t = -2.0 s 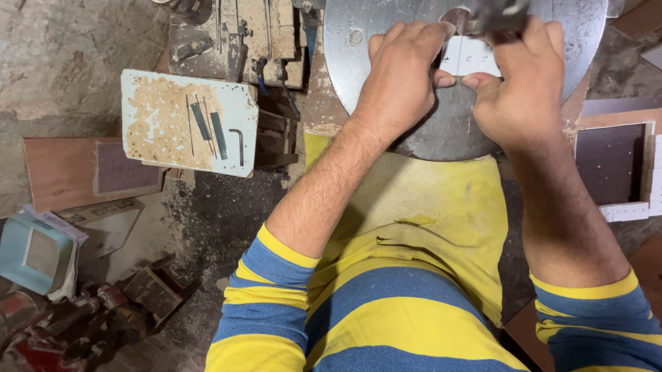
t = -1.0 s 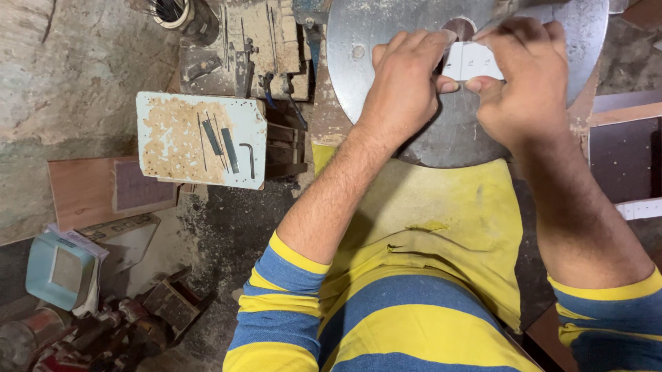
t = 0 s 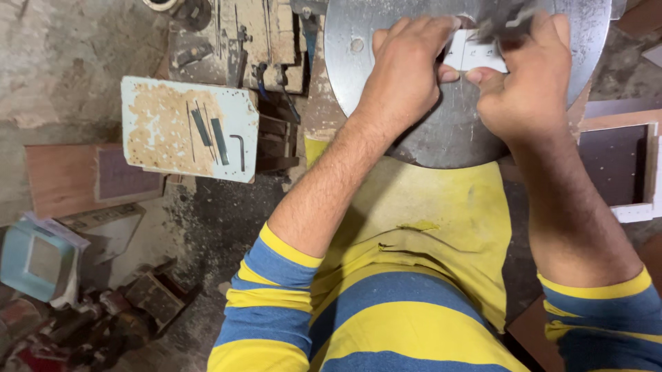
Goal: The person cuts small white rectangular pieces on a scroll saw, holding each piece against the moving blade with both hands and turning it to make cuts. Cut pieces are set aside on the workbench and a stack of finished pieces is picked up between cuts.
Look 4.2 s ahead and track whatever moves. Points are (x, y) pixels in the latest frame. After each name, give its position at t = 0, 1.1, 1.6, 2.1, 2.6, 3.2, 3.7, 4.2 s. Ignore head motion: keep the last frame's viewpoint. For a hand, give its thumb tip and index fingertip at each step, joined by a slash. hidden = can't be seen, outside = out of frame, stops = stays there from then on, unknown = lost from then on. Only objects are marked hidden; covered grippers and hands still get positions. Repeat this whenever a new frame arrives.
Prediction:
short white numbered block: (480, 53) (480, 36) (485, 47) (484, 45) (482, 51) (484, 44) (489, 30) (488, 26)
left hand: (449, 70)/(454, 23) (455, 56)/(462, 10) (450, 63)/(461, 20) (454, 55)/(466, 10) (451, 60)/(466, 22) (454, 65)/(457, 26) (457, 47)/(466, 1) unknown
right hand: (485, 74)/(488, 41) (484, 63)/(507, 9) (482, 70)/(493, 28) (487, 70)/(501, 30) (488, 78)/(495, 40) (486, 64)/(497, 23) (494, 53)/(509, 11) (488, 52)/(507, 5)

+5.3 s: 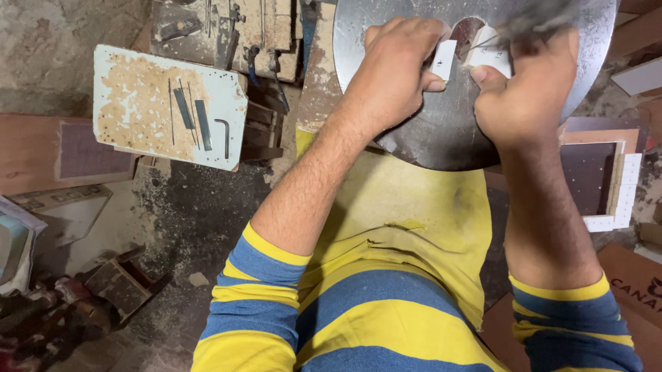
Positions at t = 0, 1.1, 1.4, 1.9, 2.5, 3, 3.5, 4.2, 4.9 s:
short white numbered block: (492, 52) (486, 44) (481, 83) (466, 102) (468, 99) (473, 99) stops
small white numbered piece: (444, 60) (439, 55) (446, 77) (436, 101) (434, 82) (442, 52) (447, 55) stops
left hand: (438, 81)/(448, 29) (432, 77)/(438, 30) (439, 98)/(444, 53) (437, 126)/(434, 85) (435, 105)/(433, 65) (439, 74)/(438, 30) (443, 76)/(444, 32) stops
right hand: (495, 80)/(505, 41) (478, 65)/(498, 35) (472, 98)/(483, 67) (456, 122)/(463, 88) (461, 119)/(468, 87) (467, 120)/(477, 86) (468, 119)/(480, 87) stops

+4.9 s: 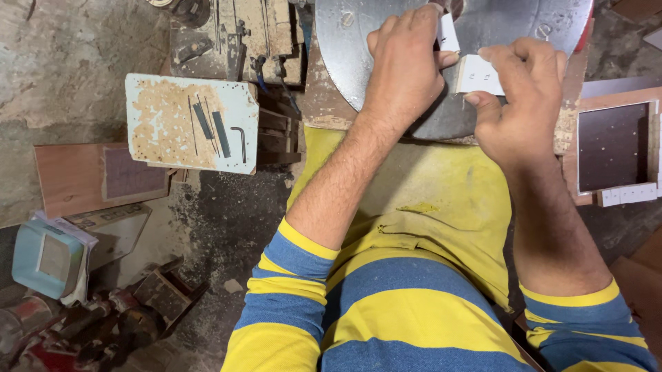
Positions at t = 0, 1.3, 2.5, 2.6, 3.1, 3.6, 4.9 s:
short white numbered block: (481, 75) (472, 79) (539, 209) (541, 207) (536, 200) (533, 201) (541, 196)
left hand: (446, 56)/(439, 11) (436, 110)/(444, 67) (330, 92)/(327, 75) (329, 91)/(324, 74) (319, 89)/(314, 74) (331, 89)/(320, 74) (329, 85)/(312, 75)
right hand: (478, 97)/(485, 61) (448, 112)/(482, 62) (521, 211)/(566, 200) (522, 209)/(567, 198) (520, 203)/(564, 194) (518, 204)/(559, 194) (525, 183)/(580, 202)

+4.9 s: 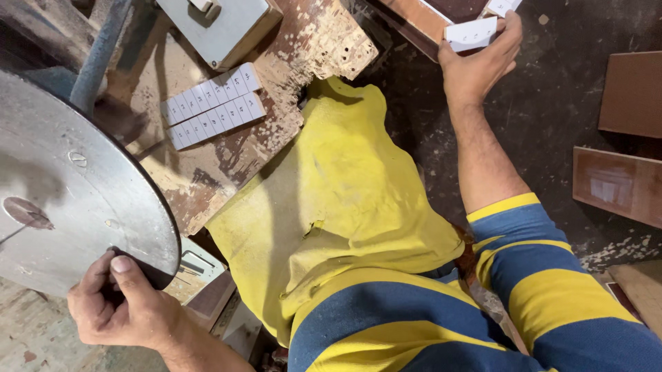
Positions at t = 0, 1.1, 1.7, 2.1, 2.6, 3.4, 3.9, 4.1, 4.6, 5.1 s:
long white numbered strip: (217, 120) (217, 120) (217, 120) (217, 120) (217, 120) (217, 120) (217, 120) (217, 120) (233, 114) (239, 112)
left hand: (124, 258)/(112, 258) (123, 262)/(116, 260) (125, 260)/(116, 258) (123, 262)/(113, 258) (123, 263)/(109, 258) (122, 262)/(109, 257) (127, 258)/(119, 252) (144, 247)/(134, 244) (166, 236)/(154, 233) (174, 228)/(161, 227)
right hand: (443, 37)/(513, 3) (446, 61)/(517, 25) (439, 64)/(494, 25) (443, 53)/(508, 17) (445, 42)/(499, 19) (442, 48)/(504, 17) (444, 72)/(502, 43) (403, 86)/(424, 63) (273, 109)/(268, 78) (285, 93)/(271, 84)

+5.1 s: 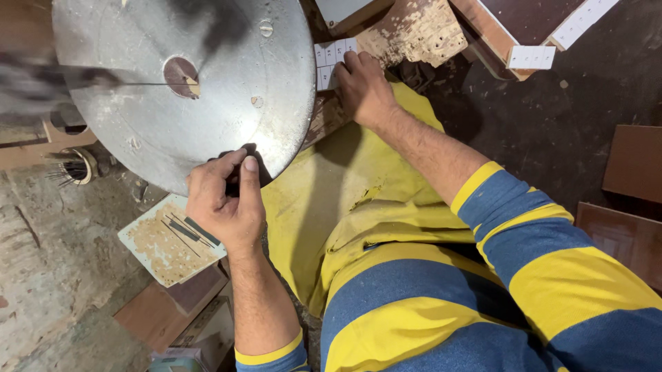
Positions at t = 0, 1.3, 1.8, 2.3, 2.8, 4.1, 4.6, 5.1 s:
short white numbered block: (532, 57) (532, 57) (532, 57) (531, 57) (536, 61) (544, 55) (548, 52) (550, 49)
long white numbered strip: (326, 76) (387, 147) (344, 148) (329, 159) stops
left hand: (249, 160)/(240, 154) (364, 172)/(358, 125) (337, 171)/(315, 143) (329, 183)/(305, 160) stops
right hand: (349, 85)/(341, 73) (414, 152)/(404, 125) (488, 86)/(534, 72) (490, 79)/(529, 59) (507, 92)/(533, 63) (505, 91)/(529, 68) (507, 89)/(530, 66) (507, 96)/(542, 70)

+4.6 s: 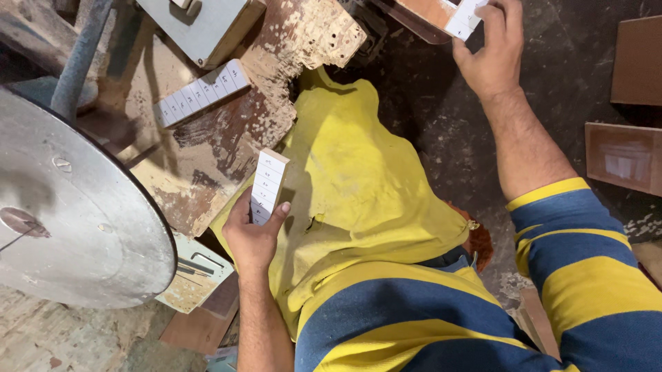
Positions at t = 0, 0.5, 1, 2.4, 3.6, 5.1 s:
long white numbered strip: (265, 194) (266, 195) (274, 192) (165, 208) (122, 177) (115, 173)
left hand: (286, 205)/(257, 187) (287, 206)/(258, 186) (294, 205)/(263, 183) (204, 208)/(137, 194) (161, 160)/(93, 152) (149, 153)/(85, 148)
right hand: (459, 40)/(476, 8) (461, 47)/(491, 9) (461, 59)/(486, 30) (227, 169)/(184, 150) (174, 128)/(128, 111) (164, 118)/(119, 105)

